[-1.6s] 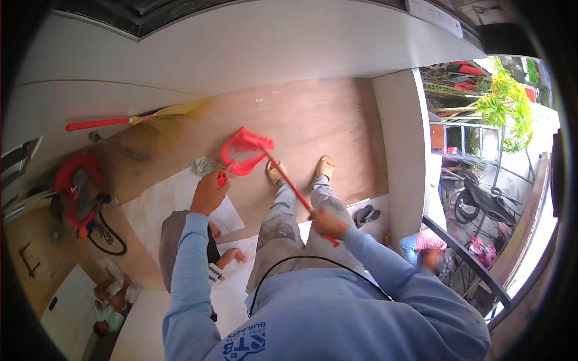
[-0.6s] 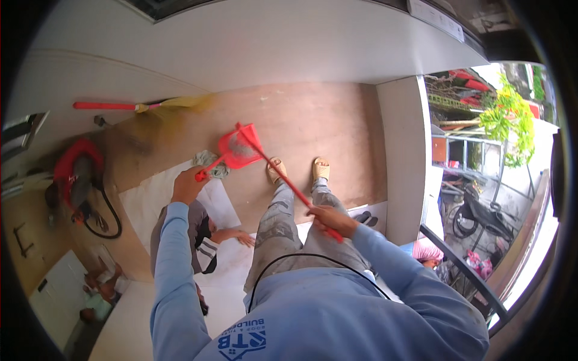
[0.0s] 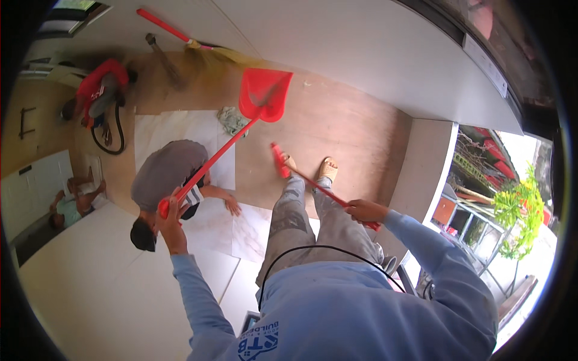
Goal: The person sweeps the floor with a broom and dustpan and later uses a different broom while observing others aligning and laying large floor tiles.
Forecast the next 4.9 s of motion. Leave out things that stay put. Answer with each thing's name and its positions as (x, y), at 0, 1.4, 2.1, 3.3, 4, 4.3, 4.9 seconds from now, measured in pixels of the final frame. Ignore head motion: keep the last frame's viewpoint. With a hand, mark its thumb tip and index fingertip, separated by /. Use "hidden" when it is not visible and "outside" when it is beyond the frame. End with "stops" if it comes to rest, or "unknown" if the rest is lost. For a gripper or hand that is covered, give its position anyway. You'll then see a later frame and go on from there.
red long-handled dustpan: (264, 99) (190, 118) (146, 81) (129, 64) (144, 71) (148, 69) (186, 65)
red plastic broom: (307, 180) (288, 134) (251, 148) (219, 117) (214, 76) (277, 95) (296, 86)
crumpled gray-green rag: (232, 121) (232, 121) (230, 121) (212, 69) stops
left hand: (172, 198)/(175, 194) (150, 260)/(152, 251) (102, 218)/(109, 210) (84, 160)/(91, 158) (91, 158)/(98, 159) (92, 158)/(99, 160) (106, 163)/(113, 164)
right hand: (347, 209)/(349, 214) (319, 153)/(317, 150) (283, 154)/(285, 157) (245, 134)/(246, 132) (234, 92)/(235, 95) (296, 125)/(298, 128) (307, 113)/(305, 117)

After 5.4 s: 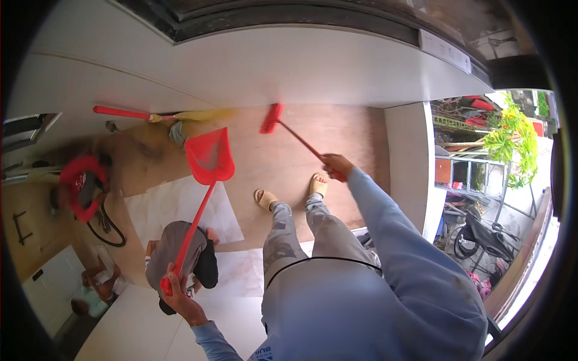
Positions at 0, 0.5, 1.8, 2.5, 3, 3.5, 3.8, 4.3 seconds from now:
red long-handled dustpan: (210, 161) (279, 154) (346, 135) (367, 137) (374, 142) (352, 129) (337, 125) (348, 133)
red plastic broom: (296, 136) (304, 146) (408, 140) (407, 176) (404, 210) (393, 180) (388, 184) (387, 155)
left hand: (169, 274)/(171, 270) (213, 240)/(210, 234) (292, 203)/(279, 200) (325, 174)/(309, 172) (325, 152)/(311, 148) (303, 136)/(292, 133) (274, 133)/(264, 129) (273, 144)/(265, 138)
right hand: (322, 157)/(318, 157) (332, 166)/(329, 165) (413, 166)/(413, 169) (405, 204)/(404, 207) (395, 244)/(391, 242) (384, 181)/(381, 180) (375, 195)/(369, 194) (349, 163)/(350, 163)

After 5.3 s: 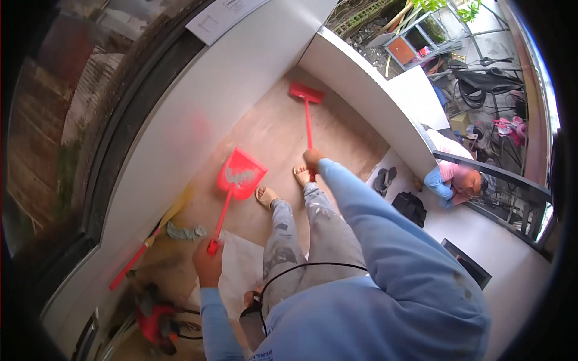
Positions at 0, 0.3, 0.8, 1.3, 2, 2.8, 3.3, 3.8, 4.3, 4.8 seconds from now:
red long-handled dustpan: (239, 178) (225, 196) (230, 187) (222, 192) (223, 194) (264, 211) (248, 234) (261, 229) (230, 267) (224, 270)
red plastic broom: (308, 120) (275, 171) (276, 170) (295, 161) (286, 163) (319, 146) (275, 225) (308, 191) (265, 231) (256, 262)
left hand: (220, 244)/(215, 241) (216, 239)/(211, 236) (227, 220)/(221, 218) (238, 212)/(233, 211) (226, 215)/(221, 213) (262, 229)/(257, 229) (250, 241)/(245, 241) (264, 241)/(259, 240) (233, 279)/(229, 279) (229, 279)/(226, 279)
right hand: (307, 167)/(307, 170) (286, 210)/(291, 215) (290, 210)/(293, 209) (296, 203)/(298, 196) (283, 214)/(283, 212) (323, 188)/(325, 187) (310, 247)/(313, 250) (315, 241)/(314, 236) (298, 259)/(299, 257) (291, 286)/(291, 285)

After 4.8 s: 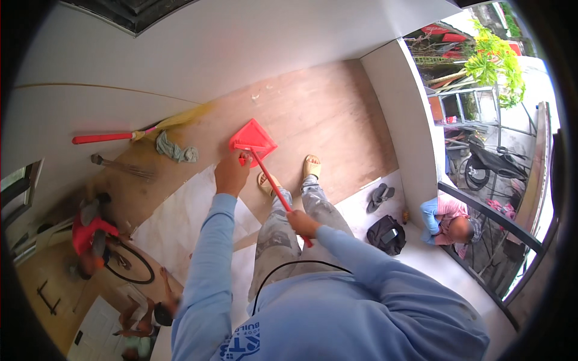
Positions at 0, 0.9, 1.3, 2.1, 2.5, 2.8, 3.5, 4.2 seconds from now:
red long-handled dustpan: (252, 144) (230, 154) (219, 165) (212, 176) (211, 182) (208, 181) (220, 177) (425, 137)
red plastic broom: (268, 177) (257, 180) (263, 157) (254, 185) (245, 157) (256, 175) (320, 164) (393, 205)
left hand: (249, 158)/(243, 158) (230, 173)/(224, 171) (218, 182)/(213, 182) (217, 201)/(212, 200) (209, 207)/(208, 209) (211, 201)/(211, 204) (206, 214)/(206, 215) (383, 157)/(364, 156)
right hand: (289, 224)/(290, 223) (286, 226)/(282, 222) (274, 207)/(277, 207) (264, 234)/(264, 233) (270, 197)/(273, 194) (279, 216)/(285, 214) (359, 224)/(362, 231) (387, 238)/(387, 243)

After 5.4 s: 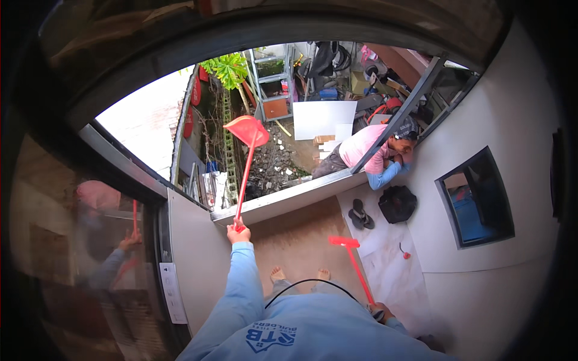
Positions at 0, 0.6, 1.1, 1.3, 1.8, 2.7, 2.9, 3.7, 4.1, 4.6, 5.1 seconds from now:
red long-handled dustpan: (248, 135) (238, 132) (241, 138) (244, 136) (242, 138) (250, 144) (269, 172) (378, 276) (394, 282) (407, 270) (405, 261)
red plastic broom: (356, 267) (353, 237) (277, 122) (269, 144) (268, 135) (293, 164) (312, 188) (366, 291) (370, 319) (362, 326) (355, 323)
left hand: (225, 225)/(231, 223) (224, 221)/(228, 217) (224, 230)/(228, 227) (227, 227)/(231, 223) (220, 228)/(224, 226) (192, 194)/(198, 194) (211, 194)/(209, 201) (335, 267)/(326, 260) (376, 271)/(372, 263) (403, 273)/(395, 267) (397, 254)/(398, 249)
right hand: (370, 303)/(368, 309) (374, 312)/(378, 313) (297, 194)/(300, 196) (287, 195)/(290, 199) (283, 195)/(287, 196) (322, 244)/(326, 244) (339, 266)/(343, 265) (379, 340)/(378, 343) (351, 350)/(350, 354) (335, 348)/(329, 355) (321, 340)/(313, 341)

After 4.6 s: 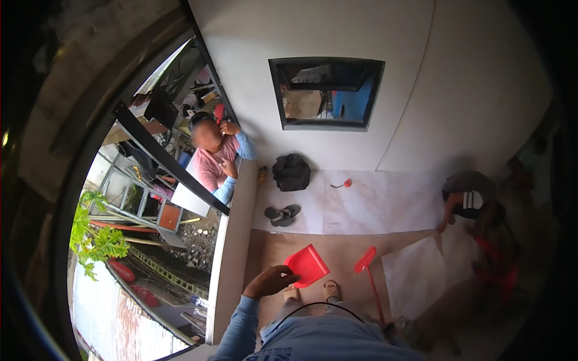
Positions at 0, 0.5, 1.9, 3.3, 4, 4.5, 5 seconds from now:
red long-handled dustpan: (305, 267) (304, 252) (386, 326) (431, 338) (460, 296) (479, 305) (476, 296)
red plastic broom: (373, 287) (358, 300) (384, 352) (426, 349) (453, 316) (481, 330) hidden
left hand: (299, 279)/(293, 277) (286, 263)/(284, 255) (364, 325)/(363, 318) (428, 345)/(424, 342) (459, 313)/(470, 307) (510, 267)/(512, 267) (501, 295)/(498, 298)
right hand: (373, 324)/(379, 330) (345, 342)/(344, 346) outside (415, 347)/(418, 342) (460, 322)/(463, 320) (491, 318)/(490, 324) unknown

